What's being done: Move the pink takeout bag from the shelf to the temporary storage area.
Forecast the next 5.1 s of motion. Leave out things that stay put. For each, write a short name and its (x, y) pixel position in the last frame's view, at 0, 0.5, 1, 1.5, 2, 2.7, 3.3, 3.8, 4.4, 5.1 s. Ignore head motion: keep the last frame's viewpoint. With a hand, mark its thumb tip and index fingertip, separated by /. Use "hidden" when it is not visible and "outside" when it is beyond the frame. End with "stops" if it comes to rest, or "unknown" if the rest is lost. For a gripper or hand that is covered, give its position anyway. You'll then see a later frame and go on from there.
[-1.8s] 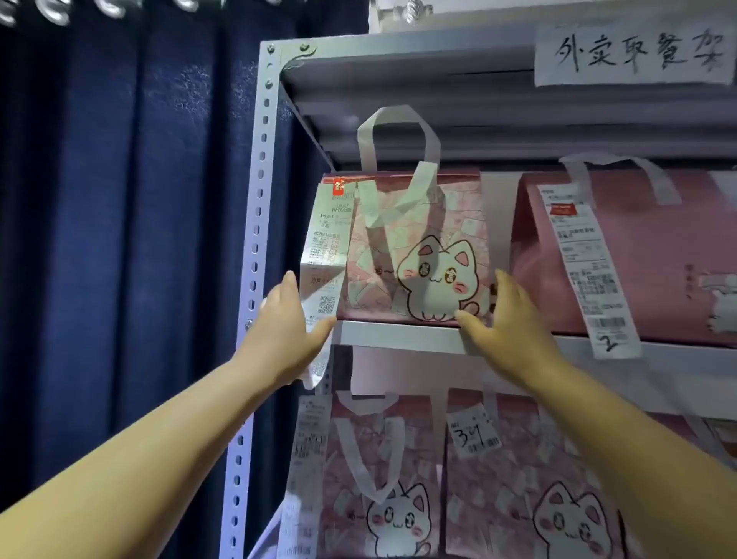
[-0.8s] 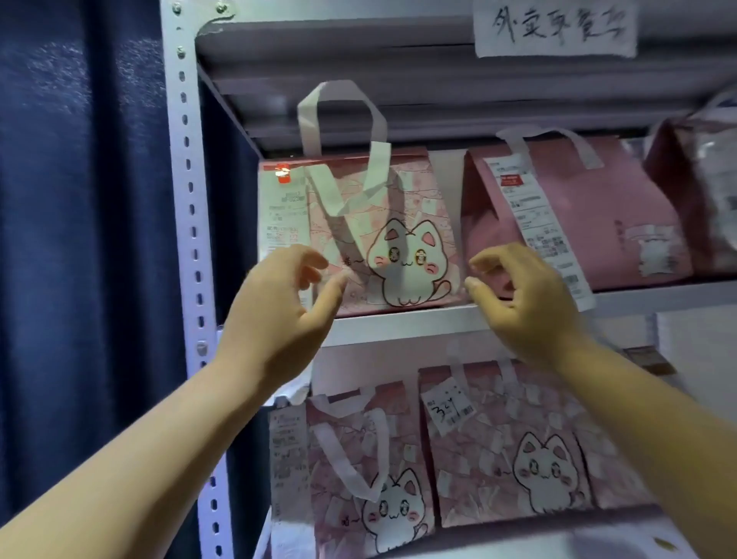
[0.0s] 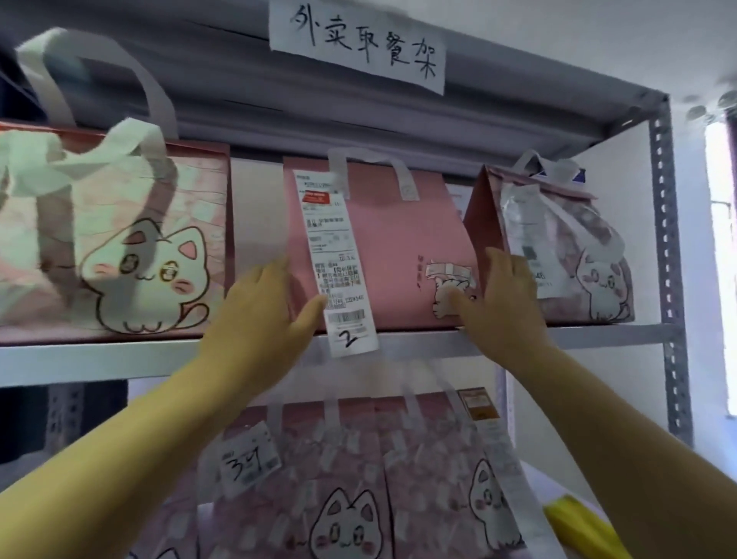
plain pink takeout bag with receipt marked 2: (382, 248) (375, 245) (370, 249) (363, 248) (363, 248) (363, 248) (363, 248) (363, 248) (363, 248) hidden
left hand: (327, 292)/(302, 264) (317, 307)/(292, 262) (304, 300)/(282, 264) (426, 309)/(408, 281) (550, 309)/(513, 269) (525, 294)/(513, 283) (545, 315)/(527, 286) (541, 458)/(515, 437) (448, 536)/(414, 503) (437, 534)/(402, 504)
right hand: (449, 290)/(487, 250) (434, 300)/(459, 268) (445, 294)/(469, 264) (516, 313)/(524, 298) (617, 303)/(643, 269) (592, 308)/(610, 275) (623, 304)/(638, 278) (602, 415)/(610, 403) (544, 510)/(545, 482) (527, 502)/(514, 483)

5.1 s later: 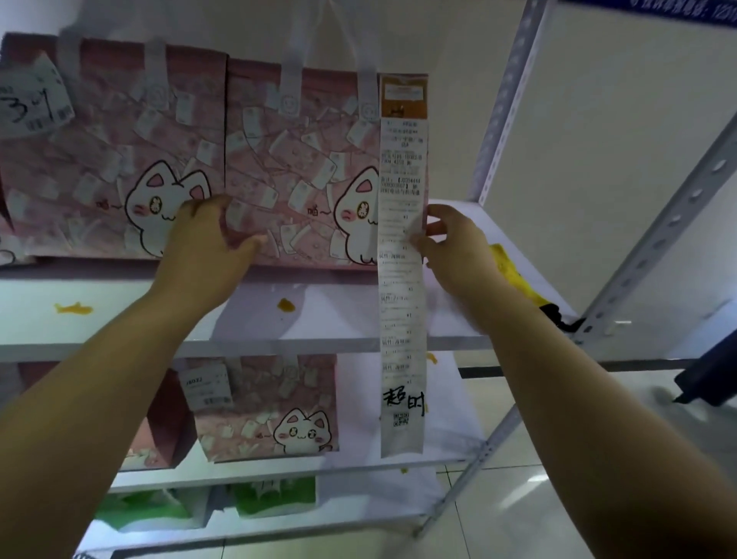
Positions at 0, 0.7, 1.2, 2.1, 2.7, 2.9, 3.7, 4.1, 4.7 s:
pink cat-pattern takeout bag with long orange-topped receipt: (322, 171) (339, 173) (351, 139) outside hidden outside outside outside outside
left hand: (267, 231)/(239, 196) (251, 235)/(248, 203) (252, 217)/(237, 175) (630, 519)/(649, 464) outside outside outside outside outside
right hand: (413, 230)/(412, 210) (427, 223)/(433, 214) (474, 214)/(480, 196) outside unknown

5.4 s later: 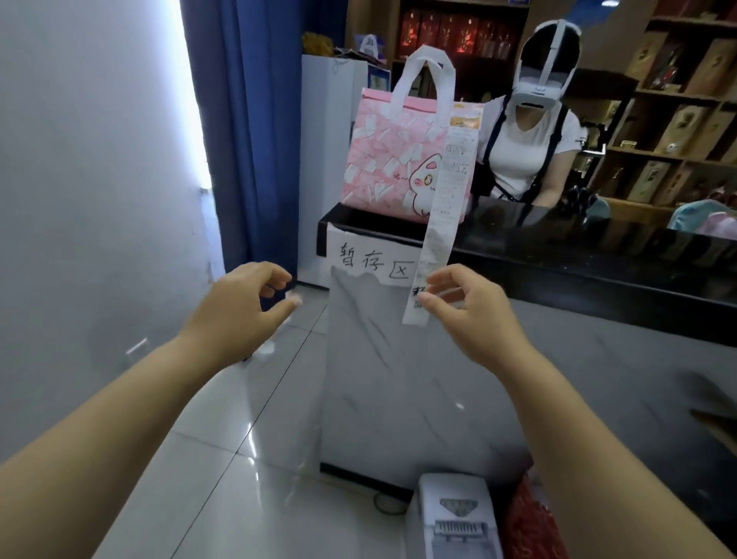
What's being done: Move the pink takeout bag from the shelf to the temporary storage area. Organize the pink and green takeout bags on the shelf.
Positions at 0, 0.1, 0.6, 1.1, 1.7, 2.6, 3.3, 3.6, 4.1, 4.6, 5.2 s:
left hand: (297, 300)/(290, 281) (274, 339)/(266, 320) outside unknown
right hand: (420, 294)/(425, 286) (402, 328)/(407, 317) outside unknown

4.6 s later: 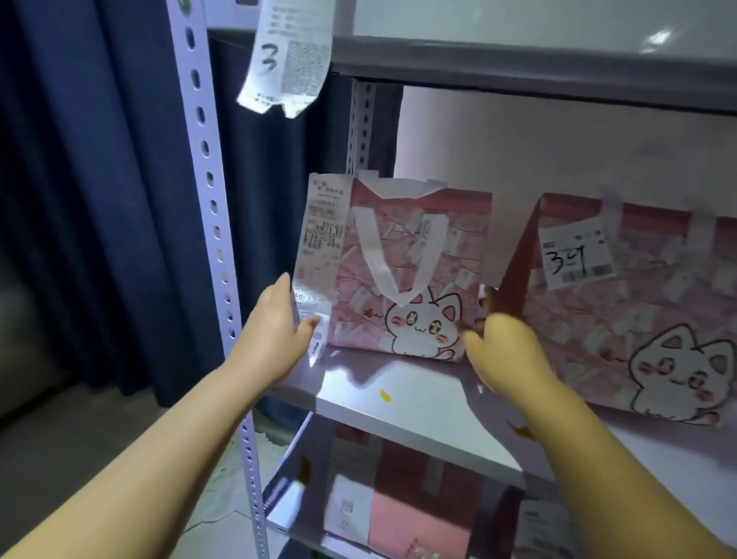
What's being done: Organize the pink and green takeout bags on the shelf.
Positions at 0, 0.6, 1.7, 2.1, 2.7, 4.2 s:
pink cat-pattern takeout bag with white receipt and drooping handle: (403, 274) (406, 269) (396, 303) (396, 303) hidden hidden
plain pink takeout bag with Luckin Coffee receipt: (405, 501) (405, 501) (405, 501) (405, 501) (411, 485) (375, 474)
left hand: (318, 312)/(302, 284) (315, 311)/(317, 286) outside/(340, 526) outside/(326, 536) (334, 527)/(338, 491) outside
right hand: (461, 323)/(480, 290) (454, 310)/(472, 284) outside outside outside/(449, 543) outside

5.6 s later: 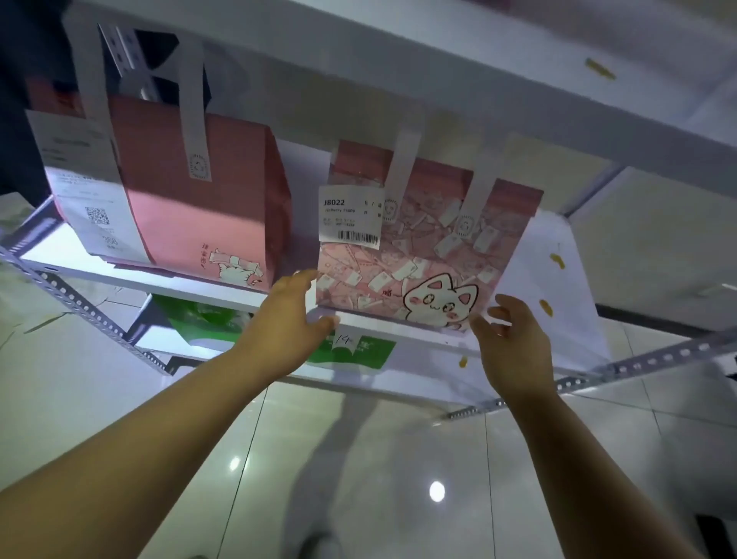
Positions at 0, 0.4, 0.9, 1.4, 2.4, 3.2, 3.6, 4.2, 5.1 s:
pink cat-pattern takeout bag with label J8022: (417, 242) (417, 220) stops
green Mister Pizza bag with barcode label: (205, 319) (205, 319) (205, 319) (205, 319) (220, 304) (206, 298) stops
left hand: (337, 314)/(324, 269) (283, 389)/(280, 360) (207, 416)/(201, 404) (198, 364)/(179, 346) (200, 351)/(182, 329) (302, 365)/(298, 345) (312, 370)/(312, 347) (309, 378)/(306, 356) (315, 402)/(313, 370)
right hand: (472, 310)/(490, 296) (408, 393)/(408, 389) (290, 410)/(292, 409) (258, 369)/(264, 362) (253, 361)/(267, 339) (369, 380)/(382, 371) (366, 376)/(376, 355) (366, 390)/(374, 379) (413, 431)/(413, 410)

